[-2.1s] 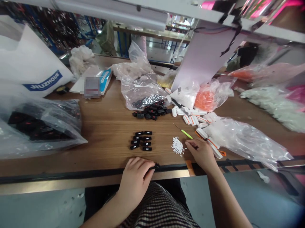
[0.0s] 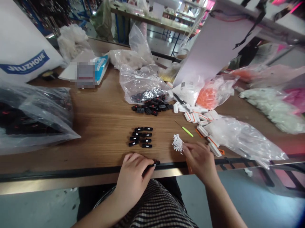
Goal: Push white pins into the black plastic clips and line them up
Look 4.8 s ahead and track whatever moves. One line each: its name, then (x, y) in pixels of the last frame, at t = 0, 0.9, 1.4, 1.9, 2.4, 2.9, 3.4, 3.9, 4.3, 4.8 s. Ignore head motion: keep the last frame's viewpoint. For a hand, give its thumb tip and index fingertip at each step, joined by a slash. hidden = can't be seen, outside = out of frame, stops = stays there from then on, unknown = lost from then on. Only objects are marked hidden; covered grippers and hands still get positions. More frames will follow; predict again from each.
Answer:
black plastic clip: (155, 163) (155, 163) (154, 165) (154, 164) (144, 158) (132, 148) stops
black plastic clip: (148, 111) (148, 111) (148, 111) (148, 111) (148, 111) (148, 112) (161, 127) (160, 164) stops
small white pin: hidden (189, 146) (157, 165) (155, 165) (145, 159) hidden hidden hidden hidden hidden
left hand: (152, 166)/(154, 166) (153, 166)/(154, 165) (153, 167)/(154, 166) (153, 166)/(154, 166) (142, 161)/(144, 159) (128, 153)/(129, 150) (128, 158)/(129, 156) (159, 166)/(161, 163) (157, 164)/(162, 162) (158, 164)/(162, 162)
right hand: (182, 149)/(180, 150) (191, 146)/(189, 148) (162, 164)/(161, 168) (160, 166)/(155, 167) (163, 164)/(159, 161) (151, 114)/(154, 114) (160, 130)/(163, 129) (165, 166)/(162, 163) (188, 151)/(186, 151) (186, 151)/(184, 153)

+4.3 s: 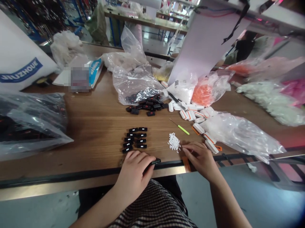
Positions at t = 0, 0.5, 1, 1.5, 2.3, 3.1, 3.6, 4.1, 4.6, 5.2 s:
small white pin: hidden hidden (179, 151) (154, 162) (154, 163) (154, 162) (154, 163) (154, 163) hidden hidden
small white pin: hidden hidden hidden hidden hidden (182, 155) (181, 154) (178, 157) (156, 163) (154, 164)
right hand: (184, 149)/(182, 149) (182, 150)/(180, 151) (181, 151)/(180, 153) (157, 163)/(156, 166) (160, 165)/(155, 163) (184, 154)/(184, 158) (182, 155)/(182, 158) (179, 157)/(179, 160) (159, 162)/(160, 167) (156, 162)/(157, 167)

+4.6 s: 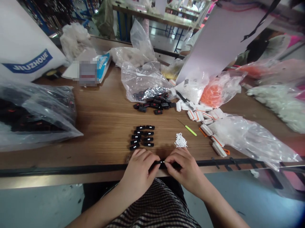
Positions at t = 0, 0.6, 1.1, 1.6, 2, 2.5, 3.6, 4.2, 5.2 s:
black plastic clip: (161, 162) (159, 163) (160, 163) (158, 158) (145, 150) stops
black plastic clip: (158, 112) (158, 112) (158, 112) (158, 112) (158, 112) (158, 112) (167, 162) (166, 162) (164, 162)
small white pin: (163, 162) (161, 163) (161, 163) (159, 158) hidden hidden hidden hidden hidden
small white pin: hidden hidden hidden hidden hidden hidden hidden (186, 141) (166, 162)
left hand: (158, 163)/(159, 164) (158, 163)/(159, 163) (158, 163)/(159, 163) (156, 168)/(156, 170) (156, 173)/(151, 181) (156, 169)/(151, 179) (163, 165)/(164, 164) stops
right hand: (167, 162)/(167, 167) (163, 162)/(164, 167) (166, 164)/(162, 166) (162, 158)/(161, 158) (152, 151)/(149, 149) (164, 119)/(160, 116) (186, 143)/(183, 144) (187, 142)/(186, 144) (169, 162)/(169, 166)

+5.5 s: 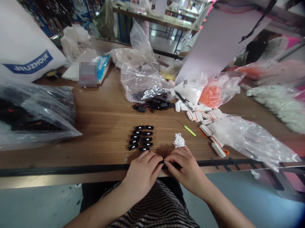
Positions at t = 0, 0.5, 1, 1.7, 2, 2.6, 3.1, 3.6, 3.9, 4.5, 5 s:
black plastic clip: (163, 161) (163, 162) (165, 160) (164, 160) (164, 161) (164, 162) (152, 165) (132, 154) stops
black plastic clip: (152, 108) (152, 108) (152, 108) (152, 108) (152, 108) (152, 108) (152, 108) (152, 108) (152, 108) (155, 119) (173, 166)
small white pin: hidden hidden hidden (180, 141) (166, 161) (165, 162) (152, 166) hidden hidden hidden hidden
left hand: (161, 164)/(163, 162) (161, 164)/(163, 162) (161, 164)/(163, 162) (161, 164)/(163, 162) (161, 164)/(163, 162) (161, 164)/(163, 162) (148, 167)/(149, 166) (128, 158)/(128, 158) (129, 157)/(129, 156) (126, 156)/(125, 153) (165, 173)/(175, 168)
right hand: (167, 161)/(166, 165) (168, 162)/(164, 163) (186, 141)/(183, 142) (180, 142)/(179, 146) (168, 161)/(169, 166) (169, 163)/(164, 164) (176, 163)/(172, 159) (171, 153)/(167, 152) (166, 130)/(164, 130) (158, 120)/(158, 122) (172, 172)/(175, 176)

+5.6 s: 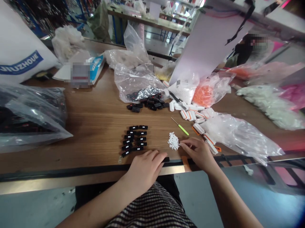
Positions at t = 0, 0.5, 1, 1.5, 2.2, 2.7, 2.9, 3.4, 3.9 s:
small white pin: hidden (183, 142) (173, 147) (162, 152) (165, 151) (166, 151) (166, 151) (166, 151) (161, 159)
left hand: (162, 163)/(167, 157) (162, 163)/(166, 159) (160, 163)/(161, 161) stops
right hand: (182, 144)/(181, 146) (185, 143)/(184, 145) (184, 145)/(183, 147) (174, 150)/(173, 151) (168, 151)/(166, 152) (170, 148)/(170, 152) (171, 149)/(170, 153) (168, 151)/(168, 155) (163, 159)/(164, 164)

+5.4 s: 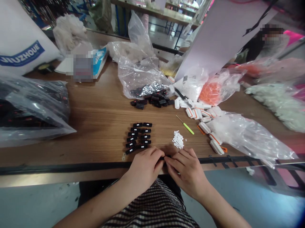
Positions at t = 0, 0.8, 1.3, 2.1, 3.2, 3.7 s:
black plastic clip: (163, 158) (165, 158) (164, 158) (166, 158) (137, 120) (137, 120)
small white pin: hidden (184, 141) (166, 158) (167, 158) hidden hidden
left hand: (161, 160)/(164, 159) (162, 160)/(164, 158) (162, 159)/(164, 159) (163, 161)/(165, 160) (139, 105)/(137, 104) (140, 107)/(140, 105)
right hand: (168, 162)/(163, 162) (185, 143)/(185, 147) (169, 157)/(169, 161) (179, 151)/(175, 150) (186, 136)/(185, 135) (185, 136)/(184, 135)

